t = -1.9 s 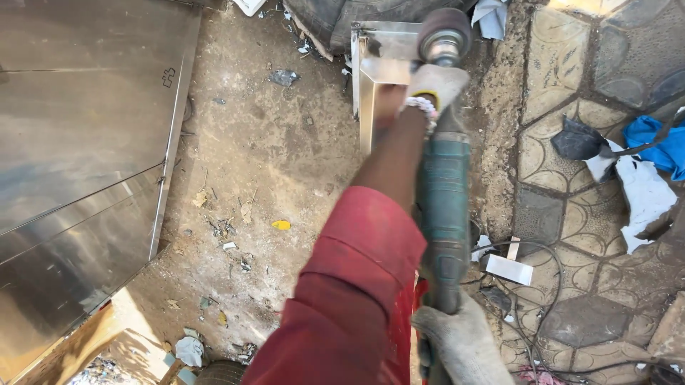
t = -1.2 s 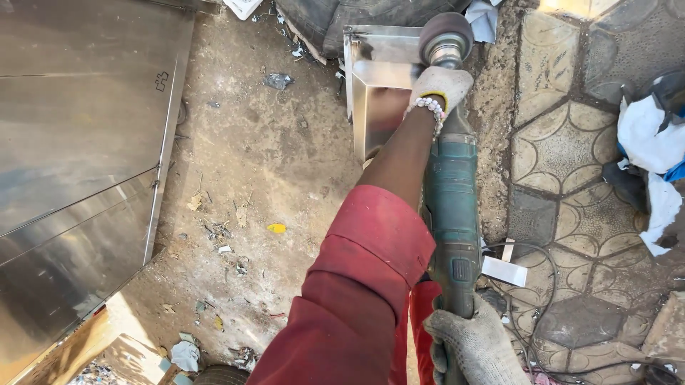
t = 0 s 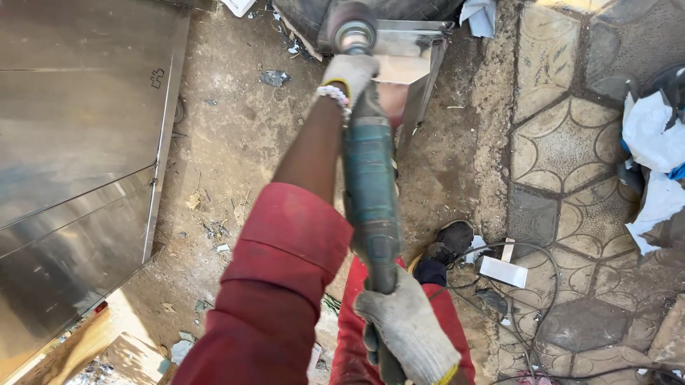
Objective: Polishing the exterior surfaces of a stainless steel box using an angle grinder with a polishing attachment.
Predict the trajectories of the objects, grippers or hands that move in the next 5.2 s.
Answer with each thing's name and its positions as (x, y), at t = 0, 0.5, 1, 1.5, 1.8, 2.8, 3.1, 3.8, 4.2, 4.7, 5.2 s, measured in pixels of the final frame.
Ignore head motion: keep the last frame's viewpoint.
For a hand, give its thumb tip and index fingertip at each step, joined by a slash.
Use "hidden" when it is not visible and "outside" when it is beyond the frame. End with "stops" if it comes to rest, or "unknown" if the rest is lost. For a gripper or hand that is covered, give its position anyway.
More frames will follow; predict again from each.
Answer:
teal grinder with polishing wheel: (369, 180) (445, 187) (371, 181) (412, 180) (368, 174) (427, 182) (425, 178) (450, 179) (365, 168) (442, 178) (431, 205)
left hand: (369, 77)/(367, 74) (444, 90)/(442, 81) (364, 82)/(366, 83) (420, 69)/(416, 81) (372, 70)/(365, 77) (429, 60)/(430, 70) (430, 73)/(427, 79) (450, 69)/(455, 74) (362, 71)/(360, 68) (455, 80)/(463, 78) (467, 77)/(453, 83)
right hand: (360, 305)/(372, 299) (423, 312)/(435, 310) (364, 305)/(376, 297) (389, 311)/(402, 306) (362, 299)/(374, 290) (404, 310)/(415, 309) (402, 311)/(412, 305) (425, 309)/(436, 306) (356, 290)/(364, 280) (404, 302)/(413, 300) unknown

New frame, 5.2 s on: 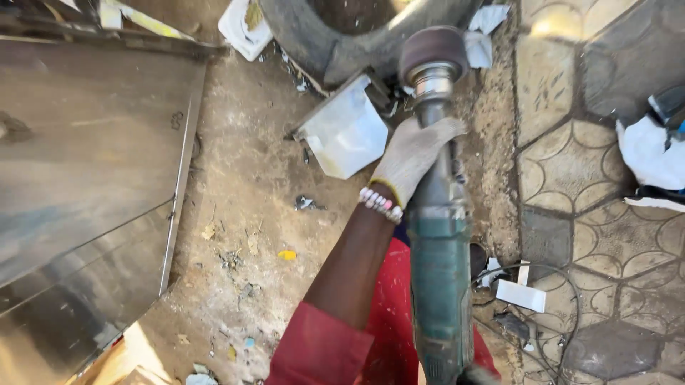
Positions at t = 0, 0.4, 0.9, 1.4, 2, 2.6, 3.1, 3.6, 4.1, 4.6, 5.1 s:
teal grinder with polishing wheel: (439, 241) (342, 274) (367, 281) (377, 251) (432, 272) (453, 217) (482, 189) (402, 196) (484, 189) (404, 196) (469, 185)
small stainless steel box: (345, 128) (343, 135) (370, 121) (398, 126) stops
left hand: (465, 126)/(453, 128) (325, 175)/(325, 188) (353, 208)/(353, 216) (367, 163)/(362, 174) (405, 150)/(392, 164) (438, 109)/(433, 110) (460, 101)/(452, 108) (384, 115)/(374, 121) (460, 98)/(457, 109) (389, 112)/(382, 117) (454, 89)/(449, 105)

